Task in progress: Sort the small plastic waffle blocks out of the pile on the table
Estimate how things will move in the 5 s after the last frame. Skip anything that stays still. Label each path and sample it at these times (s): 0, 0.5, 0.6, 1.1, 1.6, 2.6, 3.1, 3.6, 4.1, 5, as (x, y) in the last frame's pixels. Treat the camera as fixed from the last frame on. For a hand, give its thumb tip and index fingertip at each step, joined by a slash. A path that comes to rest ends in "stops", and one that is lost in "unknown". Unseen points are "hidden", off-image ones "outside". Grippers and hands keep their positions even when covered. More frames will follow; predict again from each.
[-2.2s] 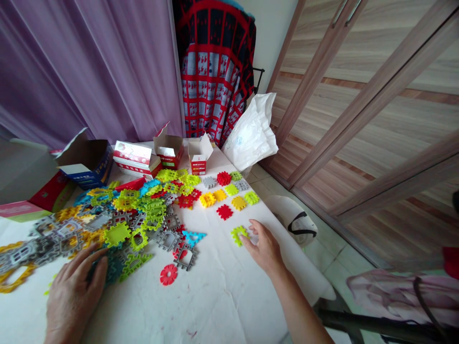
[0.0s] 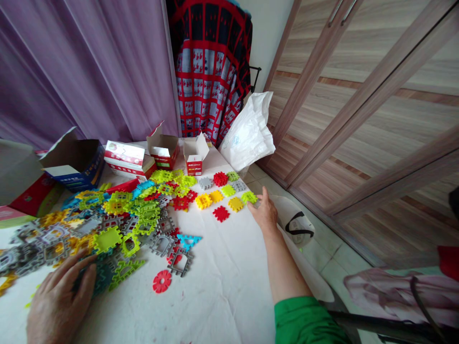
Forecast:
right hand: (249, 202)/(262, 186) (249, 204)/(262, 188) (249, 204)/(262, 189) (249, 204)/(260, 188) (249, 204)/(260, 189) (265, 195)/(267, 193) (266, 199)/(267, 193) (243, 215)/(243, 209) (184, 220)/(180, 215) (176, 212)/(168, 214)

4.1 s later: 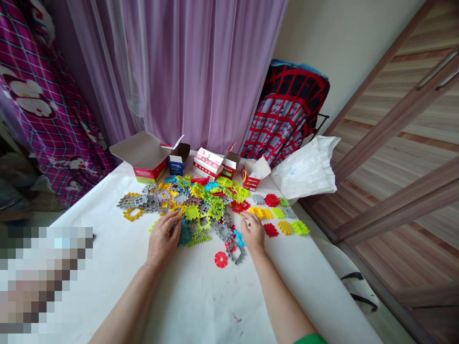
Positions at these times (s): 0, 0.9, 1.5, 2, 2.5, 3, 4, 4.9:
lime green square frame block: hidden (236, 209) (239, 230) (240, 229) (242, 227) (241, 233) (276, 217) (286, 199)
right hand: (243, 218)/(238, 214) (242, 208)/(233, 208) (246, 227)/(244, 226) (239, 236)/(242, 225) (239, 234)/(242, 227) (246, 232)/(248, 230) (270, 224)/(279, 213) (284, 200)/(292, 197)

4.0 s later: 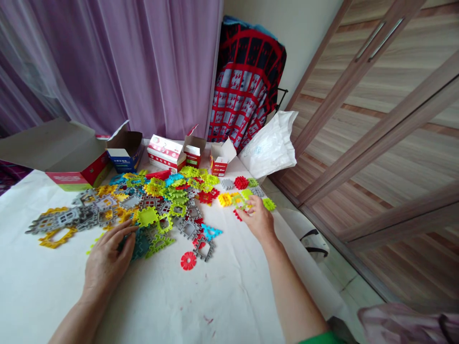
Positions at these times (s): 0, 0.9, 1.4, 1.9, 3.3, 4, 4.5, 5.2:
lime green square frame block: (244, 202) (254, 180) stops
left hand: (133, 235)/(137, 231) (131, 240)/(135, 232) (131, 240)/(135, 232) (131, 240)/(135, 233) (133, 236)/(137, 229) (122, 234)/(129, 229) (117, 235)/(124, 229) (120, 233)/(126, 229)
right hand: (238, 210)/(247, 197) (252, 182)/(259, 178) (250, 183)/(258, 178) (250, 186)/(257, 177) (238, 208)/(233, 207) (223, 226)/(217, 223) (216, 221)/(211, 218) (192, 240)/(189, 234)

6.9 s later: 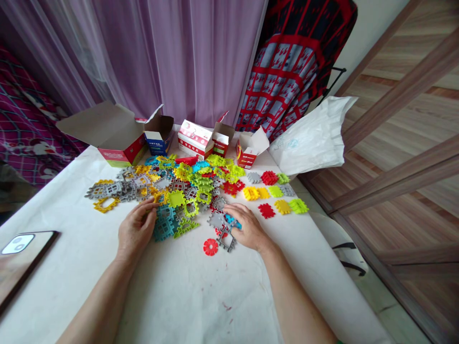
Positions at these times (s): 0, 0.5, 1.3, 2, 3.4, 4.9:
gray square frame block: (219, 204) (225, 204) (246, 213) (245, 213) (246, 209) (246, 209)
gray solid square block: (216, 220) (216, 220) (216, 220) (216, 220) (213, 219) (244, 223)
right hand: (235, 227)/(221, 211) (229, 230)/(225, 213) (238, 213)/(251, 205) (247, 221)/(243, 218) (213, 228)/(214, 219) (245, 232)/(246, 221)

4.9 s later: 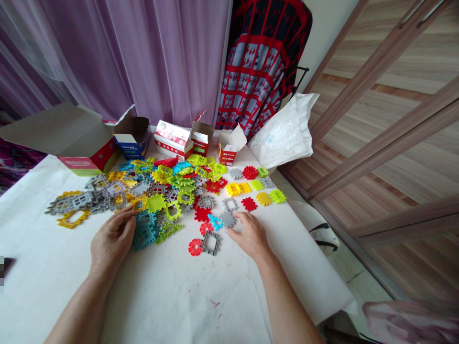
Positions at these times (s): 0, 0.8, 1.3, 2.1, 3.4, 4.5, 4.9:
gray solid square block: (228, 220) (234, 203) (237, 173) stops
right hand: (230, 228)/(231, 217) (239, 209)/(244, 198) (237, 176)/(242, 170) (235, 177)/(240, 173) (235, 177)/(239, 173) (223, 203)/(219, 203) (221, 204)/(217, 204)

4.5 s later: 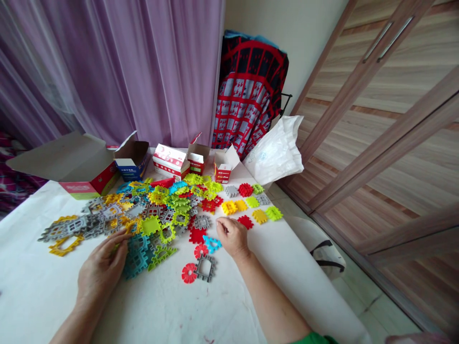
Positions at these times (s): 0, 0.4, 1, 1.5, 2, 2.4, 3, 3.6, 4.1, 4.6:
right hand: (219, 223)/(215, 223) (218, 224)/(213, 224) (223, 219)/(217, 219) (221, 224)/(215, 226) (223, 224)/(218, 224) (229, 226)/(224, 228) (225, 235)/(220, 238) (222, 238)/(218, 241) (198, 235)/(191, 234) (157, 237)/(150, 225)

